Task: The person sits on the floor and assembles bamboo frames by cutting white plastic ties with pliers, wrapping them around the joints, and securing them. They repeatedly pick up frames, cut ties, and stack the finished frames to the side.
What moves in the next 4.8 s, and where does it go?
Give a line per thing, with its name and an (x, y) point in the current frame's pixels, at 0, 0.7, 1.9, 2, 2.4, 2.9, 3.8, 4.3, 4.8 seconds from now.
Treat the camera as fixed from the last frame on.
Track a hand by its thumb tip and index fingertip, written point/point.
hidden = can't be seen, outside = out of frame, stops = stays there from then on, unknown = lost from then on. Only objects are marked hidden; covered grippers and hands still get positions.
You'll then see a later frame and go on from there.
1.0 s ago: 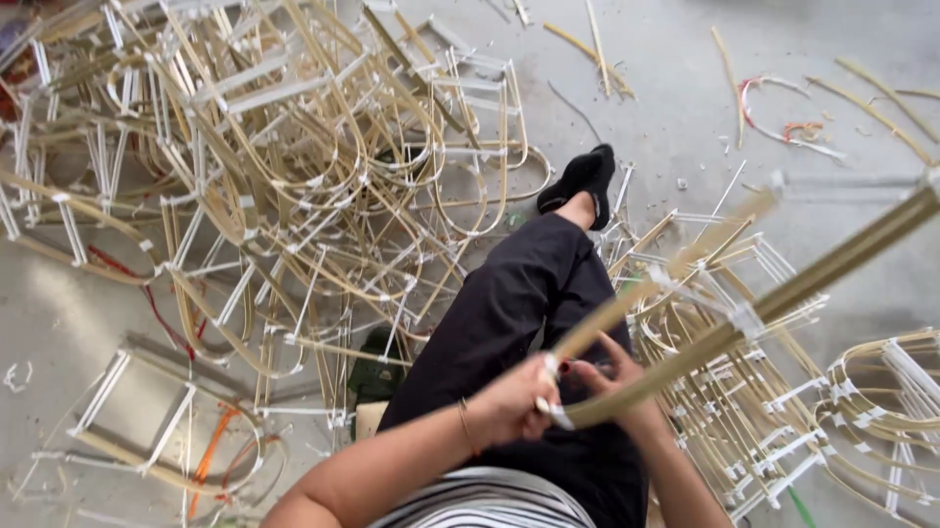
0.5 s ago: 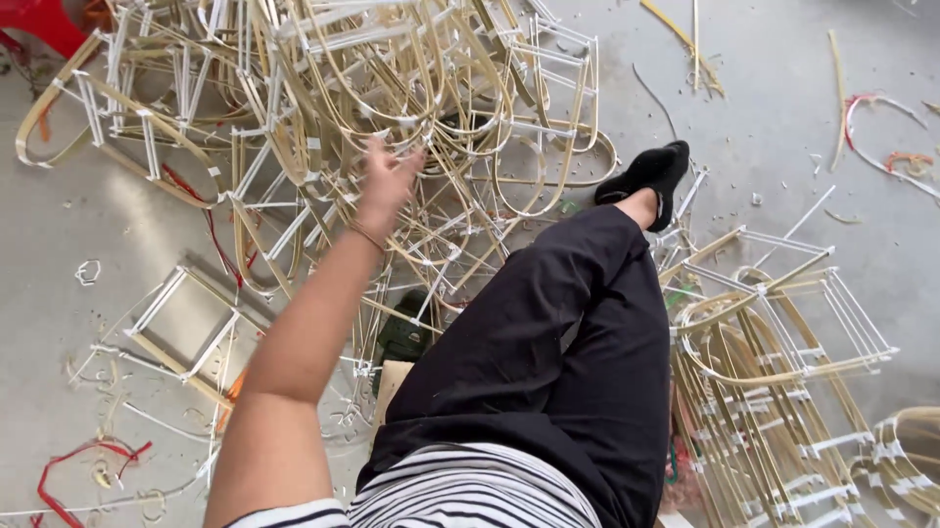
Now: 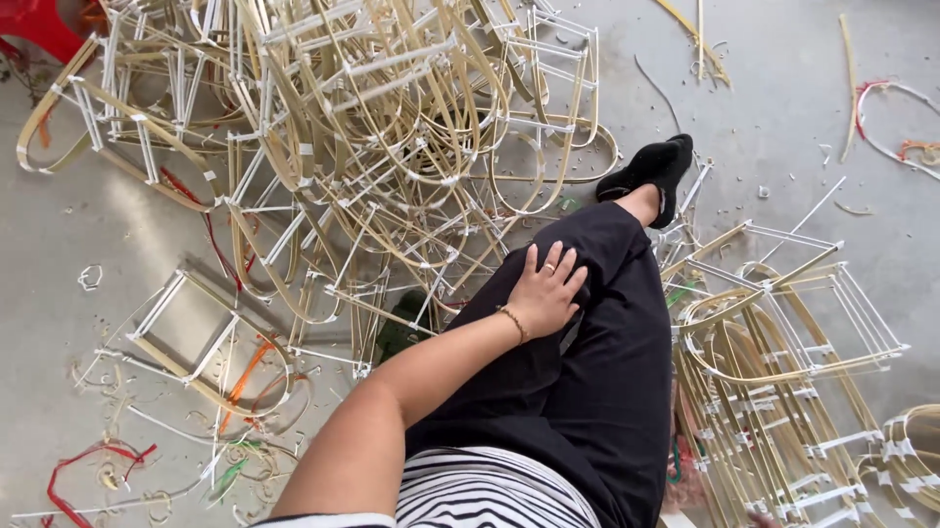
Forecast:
U-shaped bamboo frame with white crossbars: hidden (771, 396) (854, 386) (857, 385) (812, 340) (878, 333) (790, 300) (747, 295) (743, 324)
left hand: (576, 308)/(585, 267) (570, 301)/(574, 267) (579, 298)/(583, 267) (579, 297)/(583, 267) (730, 295)/(775, 272) (746, 274)/(768, 251) (694, 299)/(692, 265) (676, 267)/(677, 250) (659, 272)/(659, 264)
right hand: (740, 511)/(746, 490) (720, 419)/(754, 395) unknown

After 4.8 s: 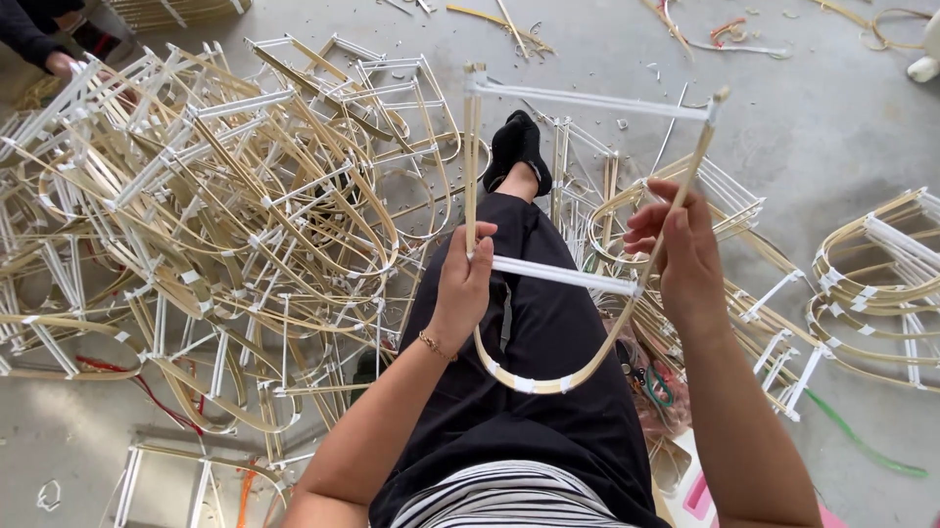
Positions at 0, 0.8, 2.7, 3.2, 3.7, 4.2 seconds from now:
U-shaped bamboo frame with white crossbars: (570, 246) (544, 258) (401, 433) (398, 449) (402, 439) (415, 453)
red-handled pruning shears: hidden hidden hidden hidden (652, 371) (570, 382)
left hand: (486, 242)/(489, 234) (439, 172)/(426, 135) (442, 294)/(445, 322) (446, 310)/(452, 331) (441, 306)/(450, 306) (462, 302)/(474, 301)
right hand: (676, 213)/(645, 196) (624, 236)/(617, 208) unknown

